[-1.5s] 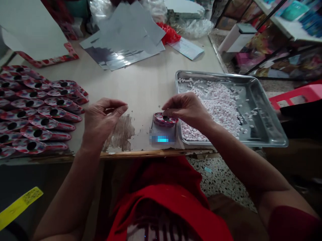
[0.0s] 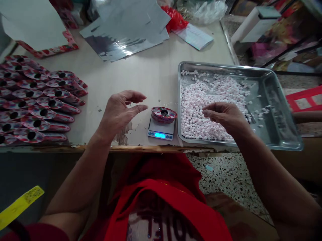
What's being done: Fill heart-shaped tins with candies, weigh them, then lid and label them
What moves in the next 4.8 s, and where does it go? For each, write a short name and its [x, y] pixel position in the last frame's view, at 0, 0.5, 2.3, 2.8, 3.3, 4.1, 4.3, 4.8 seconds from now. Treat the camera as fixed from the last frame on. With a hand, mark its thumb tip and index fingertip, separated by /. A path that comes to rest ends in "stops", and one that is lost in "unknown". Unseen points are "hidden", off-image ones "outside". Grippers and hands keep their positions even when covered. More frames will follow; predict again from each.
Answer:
pink patterned heart-shaped tin: [164, 114] [164, 114] [148, 93] [64, 66] [17, 57] [8, 61] stops
left hand: [147, 107]/[145, 99] [142, 112]/[139, 104] [146, 96]/[148, 88] [68, 70]/[69, 62] [38, 59]/[40, 55] [156, 140]/[156, 112] [136, 130]/[135, 119] [133, 131]/[133, 123]
right hand: [202, 112]/[203, 113] [162, 114]/[162, 112] unknown

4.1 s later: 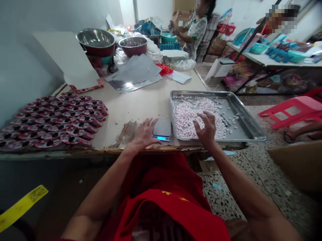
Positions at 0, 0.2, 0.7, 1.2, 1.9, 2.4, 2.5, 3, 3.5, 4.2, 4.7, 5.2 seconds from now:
small digital scale: [163, 129] [163, 129] [163, 129] [163, 129] [163, 129] [156, 112] [156, 107] [156, 113] [160, 128] stops
left hand: [159, 142]/[157, 120] [144, 134]/[143, 126] [142, 135]/[141, 130] [148, 137]/[146, 130] [169, 138]/[163, 126] [161, 120]/[156, 109] [160, 113]/[155, 104] [161, 124]/[157, 113] [148, 136]/[141, 123] [138, 133]/[133, 125] [137, 134]/[133, 128] [139, 124]/[137, 127]
right hand: [193, 123]/[194, 115] [167, 141]/[163, 136] [152, 145]/[153, 141] [155, 141]/[152, 137] [205, 121]/[205, 118] [193, 131]/[191, 129] [193, 130]/[191, 128] [190, 131]/[188, 130] [194, 130]/[192, 127] [182, 125]/[179, 124] [164, 111]/[167, 107] [171, 124]/[172, 111]

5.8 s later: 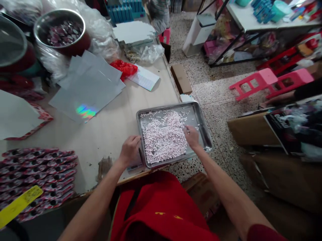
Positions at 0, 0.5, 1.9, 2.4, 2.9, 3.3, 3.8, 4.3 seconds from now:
slim metal tool: hidden hidden [179, 131] [196, 126] [172, 132] [169, 129] [175, 135] [181, 139]
left hand: [139, 140]/[142, 137] [157, 125]/[156, 120] [142, 148]/[141, 141] [145, 144]/[145, 134] [145, 143]/[146, 136] [134, 143]/[136, 137] [137, 146]/[139, 143] [164, 161]/[170, 158]
right hand: [184, 129]/[183, 127] [165, 125]/[164, 119] [180, 138]/[179, 134] [201, 132]/[200, 125] [173, 137]/[169, 129] [173, 138]/[172, 131] [177, 146]/[178, 139] [186, 149]/[184, 146]

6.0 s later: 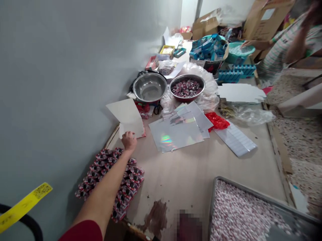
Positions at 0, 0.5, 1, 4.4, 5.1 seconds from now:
open white cardboard box with red sides: [129, 119] [130, 120] [143, 125] [161, 129] [161, 129]
red steel bowl of small round lids: [187, 88] [187, 88] [187, 88] [170, 184] [170, 178]
left hand: [134, 137]/[134, 135] [122, 135]/[121, 135] [129, 143]/[131, 140] [152, 198]/[151, 189] [171, 174]/[172, 170]

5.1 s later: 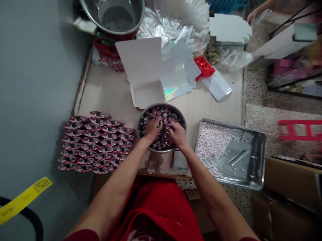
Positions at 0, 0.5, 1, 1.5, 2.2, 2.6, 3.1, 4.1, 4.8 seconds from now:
handful of small round lids: [159, 124] [157, 129] [154, 136] [148, 137] [102, 150] [98, 150] [102, 147] [104, 150] [111, 160]
left hand: [163, 125]/[163, 121] [159, 117]/[164, 121] [157, 123]/[159, 131] [151, 125]/[152, 129] [103, 142]/[109, 137] [95, 143]/[105, 135] [102, 141]/[109, 134] [104, 141]/[109, 140] [114, 152]/[117, 151]
right hand: [170, 129]/[166, 127] [167, 122]/[165, 118] [160, 132]/[156, 131] [153, 132]/[150, 129] [128, 128]/[125, 126] [128, 129]/[128, 128] [100, 137]/[105, 137] [131, 135]/[132, 132] [111, 154]/[113, 150]

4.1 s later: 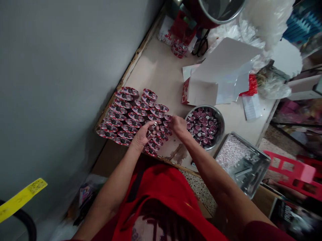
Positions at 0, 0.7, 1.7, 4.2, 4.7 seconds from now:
slim metal tool: [244, 173] [244, 173] [244, 173] [254, 164] [248, 137]
handful of small round lids: [152, 131] [156, 142] [152, 141] hidden [167, 139]
left hand: [156, 122]/[158, 123] [162, 135]/[163, 135] [155, 131]/[157, 129] unknown
right hand: [170, 123]/[170, 121] [164, 138]/[160, 133] [167, 129]/[166, 124] [245, 160]/[241, 163] [212, 143]/[207, 140]

